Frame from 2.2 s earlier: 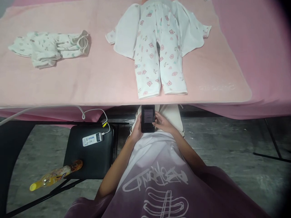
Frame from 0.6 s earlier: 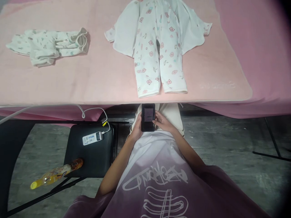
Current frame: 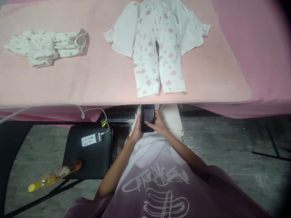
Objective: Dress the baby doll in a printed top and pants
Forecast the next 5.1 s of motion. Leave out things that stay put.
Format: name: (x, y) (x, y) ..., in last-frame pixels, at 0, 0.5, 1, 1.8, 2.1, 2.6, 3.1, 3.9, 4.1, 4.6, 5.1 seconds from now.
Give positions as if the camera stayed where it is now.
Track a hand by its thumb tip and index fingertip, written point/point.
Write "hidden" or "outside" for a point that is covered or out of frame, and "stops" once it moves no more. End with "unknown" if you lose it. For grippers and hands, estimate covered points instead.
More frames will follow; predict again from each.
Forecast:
right hand: (145, 122)/(150, 112) (143, 123)/(150, 113) (154, 110)/(154, 110) (153, 108)/(155, 110) (153, 109)/(155, 110) (155, 113)/(153, 111) (153, 119)/(152, 111) (153, 105)/(154, 108) (155, 105)/(155, 108) (153, 110)/(153, 108) (148, 111)/(153, 110)

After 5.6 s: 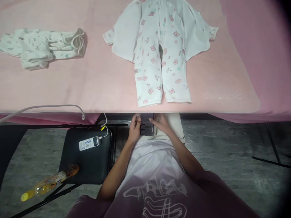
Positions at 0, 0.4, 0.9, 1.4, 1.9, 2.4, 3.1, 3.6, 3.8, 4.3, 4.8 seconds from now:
right hand: (149, 118)/(154, 117) (150, 119)/(154, 117) (152, 118)/(154, 116) (153, 118)/(154, 115) (153, 119)/(154, 115) (152, 121)/(154, 114) (150, 123)/(154, 113) (153, 111)/(155, 117) (150, 114)/(155, 117) (149, 119)/(154, 116) (152, 105)/(152, 102)

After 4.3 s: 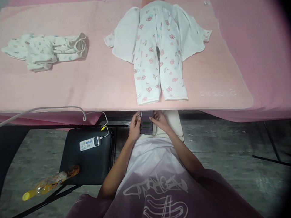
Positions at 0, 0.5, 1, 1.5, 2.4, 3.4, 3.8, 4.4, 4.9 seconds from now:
right hand: (148, 117)/(153, 115) (151, 104)/(151, 102) (150, 123)/(153, 110) (153, 119)/(153, 112) (149, 117)/(152, 114) (147, 117)/(152, 112) (150, 120)/(154, 115) (144, 118)/(151, 110) (142, 119)/(151, 108)

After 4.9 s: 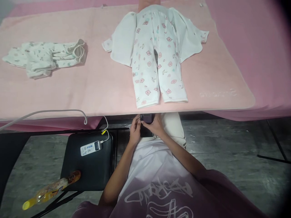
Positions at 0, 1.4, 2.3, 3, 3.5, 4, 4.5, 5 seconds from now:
right hand: (142, 122)/(151, 111) (154, 114)/(154, 116) (149, 123)/(153, 115) (143, 111)/(147, 105) (143, 110)/(146, 104) (148, 132)/(154, 114) (149, 131)/(153, 114) (146, 132)/(153, 114)

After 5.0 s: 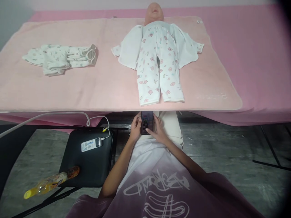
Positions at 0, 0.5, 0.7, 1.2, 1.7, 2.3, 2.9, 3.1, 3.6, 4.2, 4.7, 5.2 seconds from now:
left hand: (142, 118)/(141, 112) (141, 118)/(141, 112) (141, 118)/(141, 112) (142, 118)/(142, 112) (139, 121)/(140, 115) (142, 123)/(141, 116) (142, 124)/(140, 117) (142, 124)/(140, 117) (143, 124)/(141, 117) (143, 120)/(141, 116) stops
right hand: (146, 129)/(153, 113) (151, 120)/(153, 112) (149, 123)/(154, 112) (152, 124)/(153, 113) (153, 126)/(152, 116) (154, 126)/(152, 116) (152, 127)/(153, 116) (151, 128)/(153, 116) (154, 126)/(153, 116) (154, 122)/(153, 115) stops

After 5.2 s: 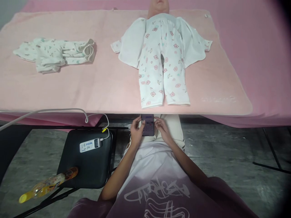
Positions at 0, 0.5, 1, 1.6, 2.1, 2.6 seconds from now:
right hand: (156, 124)/(155, 118) (156, 124)/(155, 119) (157, 124)/(156, 120) (152, 123)/(155, 116) (155, 122)/(156, 117) (155, 118)/(156, 118)

